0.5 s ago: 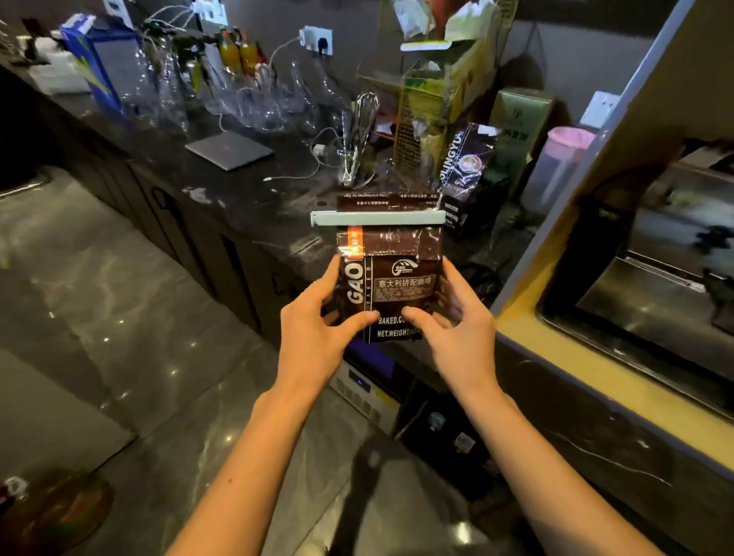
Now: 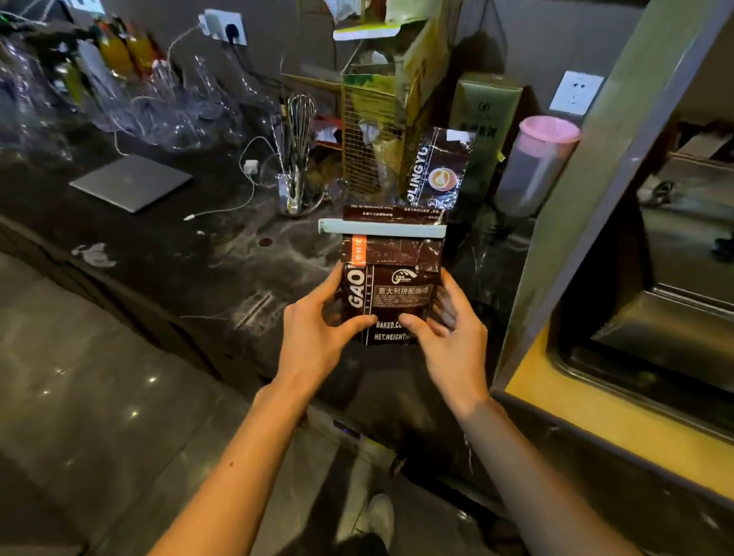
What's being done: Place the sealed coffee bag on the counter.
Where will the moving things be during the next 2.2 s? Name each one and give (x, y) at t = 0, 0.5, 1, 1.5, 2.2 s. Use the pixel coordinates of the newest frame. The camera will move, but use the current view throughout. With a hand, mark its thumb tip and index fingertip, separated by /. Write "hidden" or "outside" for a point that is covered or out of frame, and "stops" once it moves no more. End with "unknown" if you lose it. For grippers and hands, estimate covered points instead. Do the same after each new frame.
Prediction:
brown coffee bag with light blue sealing clip: (391, 276) (409, 250) (415, 246) (416, 246) (412, 238)
left hand: (377, 318)/(351, 258) (392, 278)/(389, 234) (399, 262)/(399, 231) (400, 263)/(398, 229) (396, 243)/(400, 222)
right hand: (403, 319)/(439, 265) (413, 277)/(442, 249) (416, 265)/(446, 245) (416, 264)/(447, 245) (416, 253)/(443, 240)

